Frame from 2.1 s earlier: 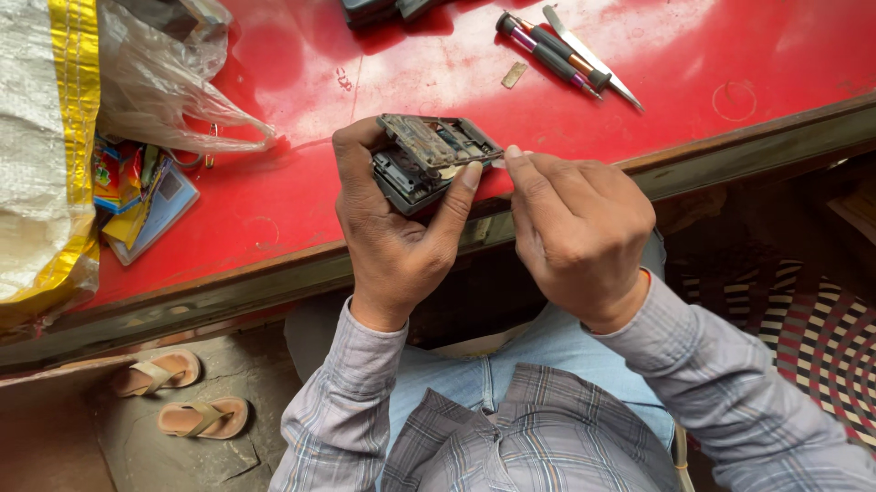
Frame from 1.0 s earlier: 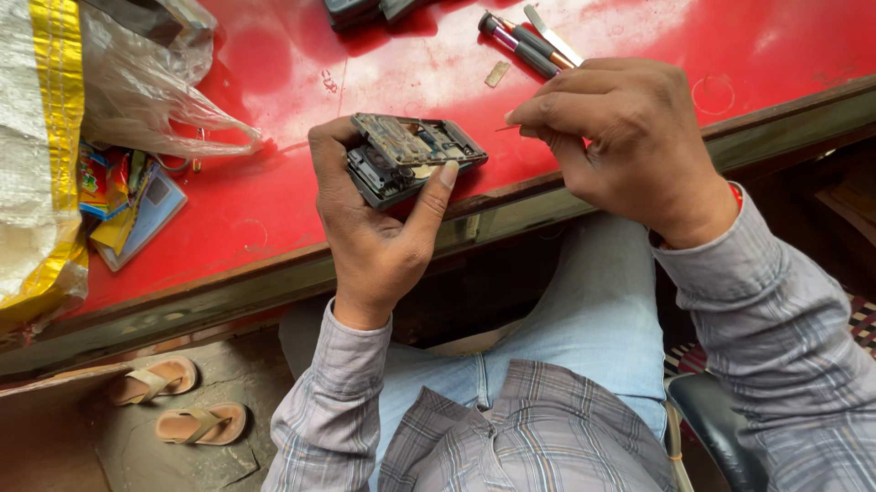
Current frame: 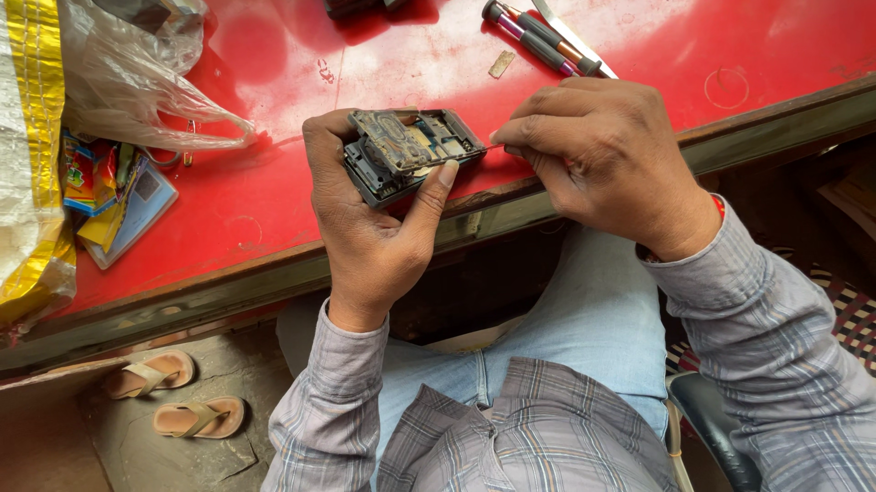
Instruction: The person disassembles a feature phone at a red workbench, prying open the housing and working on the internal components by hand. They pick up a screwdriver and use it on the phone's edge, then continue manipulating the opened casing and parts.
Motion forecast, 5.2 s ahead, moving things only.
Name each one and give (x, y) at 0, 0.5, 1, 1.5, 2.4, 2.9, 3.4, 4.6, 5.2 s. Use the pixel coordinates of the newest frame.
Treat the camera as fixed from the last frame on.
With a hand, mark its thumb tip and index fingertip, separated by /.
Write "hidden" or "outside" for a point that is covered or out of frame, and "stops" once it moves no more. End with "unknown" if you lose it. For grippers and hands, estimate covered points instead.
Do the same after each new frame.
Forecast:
flat metal pry tool: (504, 148) (500, 148) (495, 146) (490, 144) (495, 149) hidden hidden (484, 151) (575, 105)
right hand: (530, 146)/(506, 139) (529, 146)/(512, 140) (529, 149)/(506, 137) (533, 142)/(514, 140) (518, 153)/(507, 140) (523, 150)/(503, 135) (526, 149)/(521, 139) (505, 162)/(499, 131) (538, 123)/(544, 83)

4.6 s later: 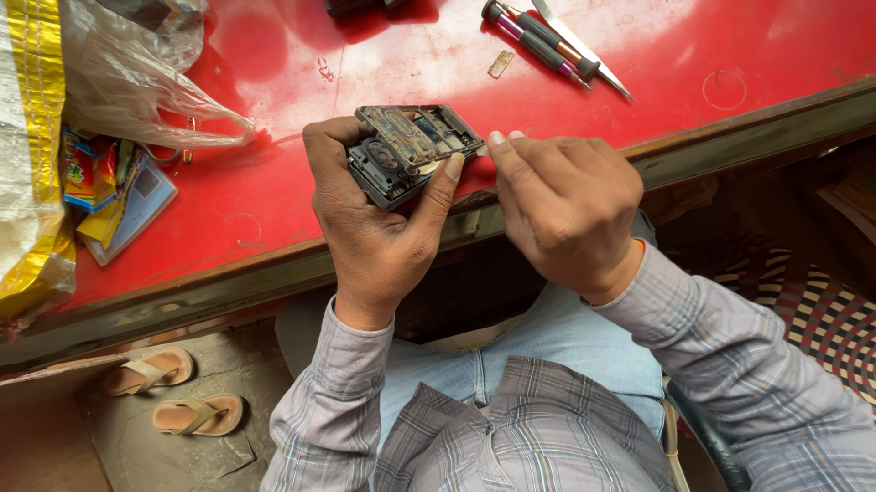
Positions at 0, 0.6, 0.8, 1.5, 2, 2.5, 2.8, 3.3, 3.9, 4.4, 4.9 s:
opened black feature phone: (413, 152) (416, 154) (418, 158) (406, 124) (395, 100) (399, 105) (398, 105) (372, 110) (370, 106) (375, 108) (383, 115)
flat metal pry tool: (483, 150) (574, 105) (521, 136) (512, 135) (490, 147) (488, 150) (487, 150) (509, 82) (448, 183) (445, 187) (443, 190)
left hand: (454, 159)/(381, 142) (451, 173)/(381, 141) (455, 182)/(391, 134) (440, 165)/(370, 84) (424, 160)/(405, 95) (423, 161)/(413, 98) (424, 165)/(417, 105) (370, 147)/(380, 87) (355, 148)/(377, 87) (364, 142)/(389, 87) (371, 145)/(393, 92)
right hand: (504, 162)/(498, 131) (537, 123)/(543, 83) (485, 182)/(464, 96) (467, 174)/(458, 113) (442, 175)/(449, 118) (440, 180)/(450, 114) (439, 179)/(451, 118) (510, 115)/(498, 95) (476, 183)/(457, 167) (507, 172)/(451, 167) (500, 169)/(448, 170)

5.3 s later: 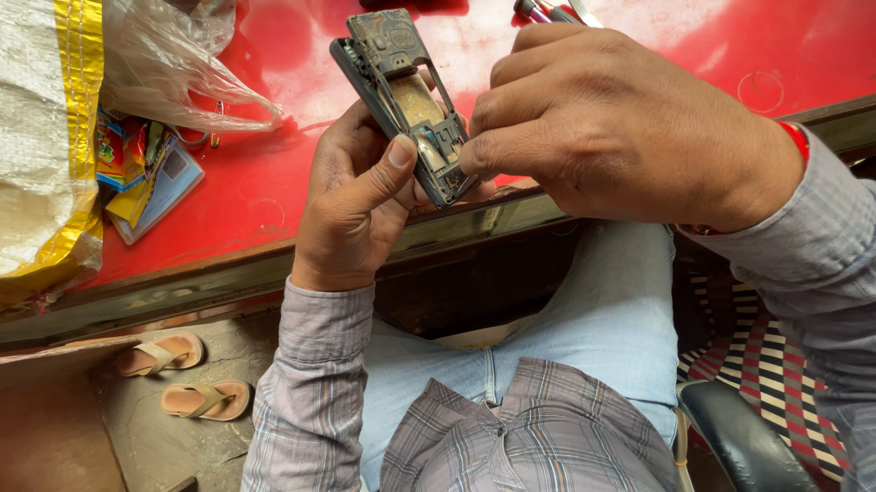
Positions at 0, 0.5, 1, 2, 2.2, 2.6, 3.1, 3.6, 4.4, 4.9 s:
opened black feature phone: (408, 108) (395, 100) (387, 107) (395, 102) (386, 95) (400, 92) (418, 88) stops
flat metal pry tool: (465, 186) (464, 179) (484, 170) (450, 194) (448, 188) (445, 179) (435, 183) (437, 186) (434, 187) (427, 185)
left hand: (403, 139)/(420, 84) (395, 131)/(407, 79) (389, 147)/(402, 72) (366, 133)/(411, 95) (346, 124)/(404, 91) (346, 94)/(418, 55) (367, 97)/(425, 59) (367, 99)/(424, 61) (371, 97)/(434, 67) (372, 94)/(432, 68)
right hand: (528, 175)/(471, 168) (510, 193)/(486, 159) (522, 158)/(506, 148) (484, 196)/(465, 163) (493, 187)/(439, 155) (478, 180)/(462, 166) (476, 184)/(454, 167) (471, 186)/(455, 170) (464, 192)/(452, 170) (475, 182)/(453, 171)

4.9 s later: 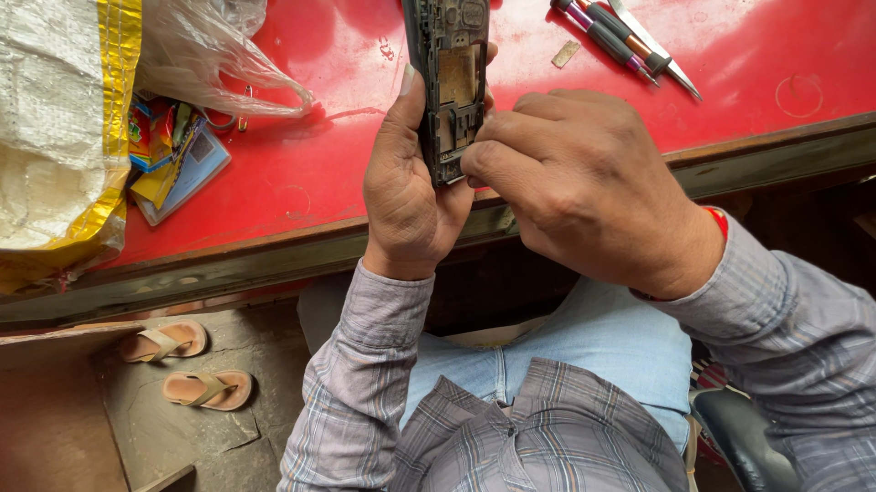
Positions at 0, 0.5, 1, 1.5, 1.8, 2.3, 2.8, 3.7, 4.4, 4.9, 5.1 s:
opened black feature phone: (450, 81) (440, 82) (442, 85) (435, 85) (434, 83) (428, 88) (414, 80) (421, 78) (416, 85) (430, 93) (428, 95)
flat metal pry tool: (456, 179) (455, 178) (455, 176) (449, 177) (450, 178) (452, 178) (453, 178) hidden (460, 182) (551, 147) (538, 175)
left hand: (400, 85)/(462, 62) (392, 78)/(450, 56) (393, 84)/(450, 56) (382, 77)/(448, 65) (387, 82)/(448, 65) (375, 86)/(442, 70) (369, 90)/(435, 65) (374, 69)/(460, 64) (366, 92)/(450, 67) (382, 99)/(453, 72) (395, 110)/(451, 72)
right hand: (504, 178)/(484, 165) (496, 172)/(482, 168) (499, 171)/(480, 167) (493, 188)/(498, 186) (499, 171)/(489, 157) (481, 185)/(482, 179) (480, 191)/(474, 172) (493, 177)/(494, 175) (493, 174)/(472, 170) (537, 154)/(538, 143) (532, 188)/(524, 170)

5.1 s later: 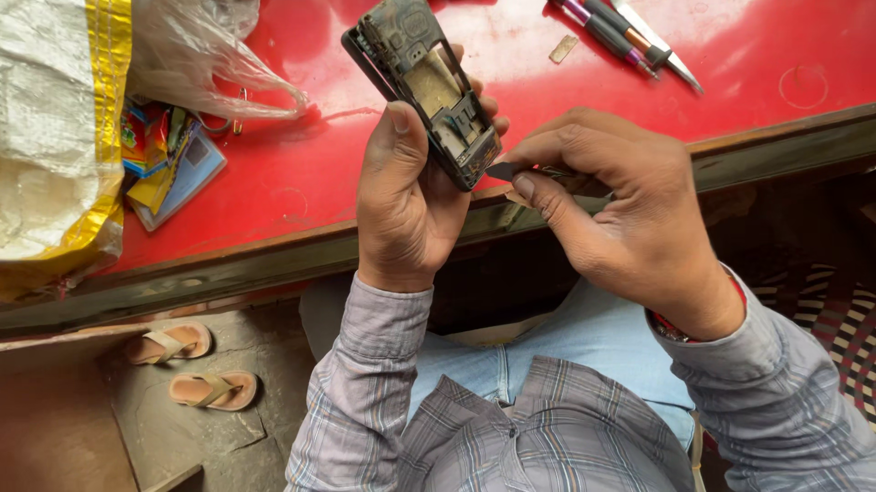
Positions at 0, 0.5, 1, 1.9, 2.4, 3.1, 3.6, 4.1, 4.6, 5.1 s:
opened black feature phone: (424, 93) (420, 89) (422, 88) (424, 92) (425, 93) (441, 89) (419, 112) (417, 127) stops
flat metal pry tool: (537, 172) (527, 178) (537, 171) (535, 165) (536, 166) (543, 165) (506, 152) (502, 149) (492, 153) (499, 162)
left hand: (391, 109)/(447, 69) (406, 118)/(435, 71) (423, 119)/(435, 83) (429, 121)/(432, 79) (438, 123)/(431, 82) (473, 127)/(435, 86) (475, 149)/(396, 88) (480, 157)/(417, 111) (471, 164)/(414, 112) (472, 165)/(412, 117)
right hand: (531, 185)/(523, 167) (511, 180)/(506, 153) (514, 163)/(515, 143) (518, 161)/(519, 141) (515, 157)/(519, 140) (517, 157)/(519, 149) (529, 160)/(515, 142) (532, 160)/(531, 147) (510, 171)/(501, 147) (533, 172)/(514, 155)

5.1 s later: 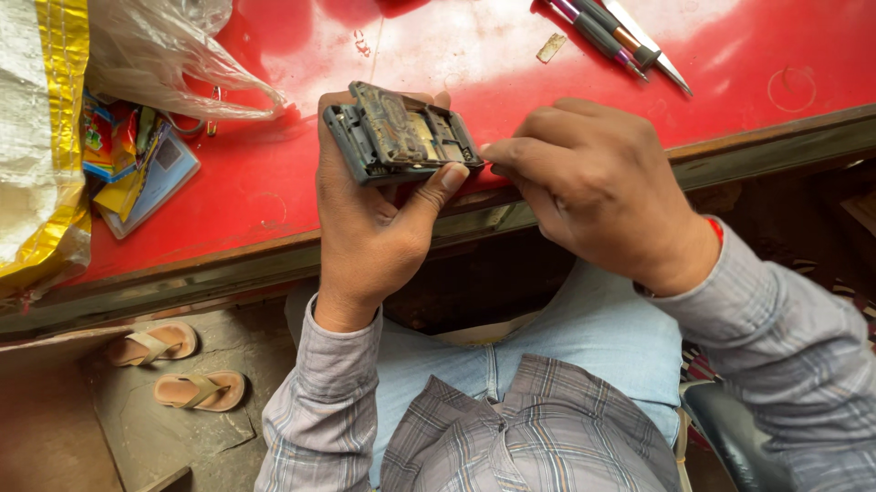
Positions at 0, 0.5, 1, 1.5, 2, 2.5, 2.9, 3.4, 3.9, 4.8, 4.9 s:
opened black feature phone: (402, 135) (406, 153) (406, 161) (404, 162) (398, 156) (394, 161) (388, 161) (392, 172) (428, 163) (423, 148) (423, 148)
flat metal pry tool: (486, 164) (482, 177) hidden hidden hidden (549, 132) (558, 150) (577, 152) (530, 160) stops
left hand: (458, 167)/(396, 118) (461, 179)/(407, 120) (461, 185)/(406, 126) (459, 184)/(399, 134) (452, 168)/(393, 124) (430, 190)/(390, 123) (418, 201)/(376, 117) (420, 207)/(377, 122) (465, 204)/(427, 124) (446, 191)/(425, 124) (445, 191)/(427, 127)
right hand: (521, 174)/(501, 158) (498, 185)/(493, 156) (503, 189)/(483, 158) (501, 197)/(486, 150) (492, 184)/(486, 140) (543, 142)/(527, 129) (542, 160)/(539, 144) (514, 185)/(540, 127) (467, 215)/(465, 125) (468, 197)/(472, 128) (469, 196)/(471, 126)

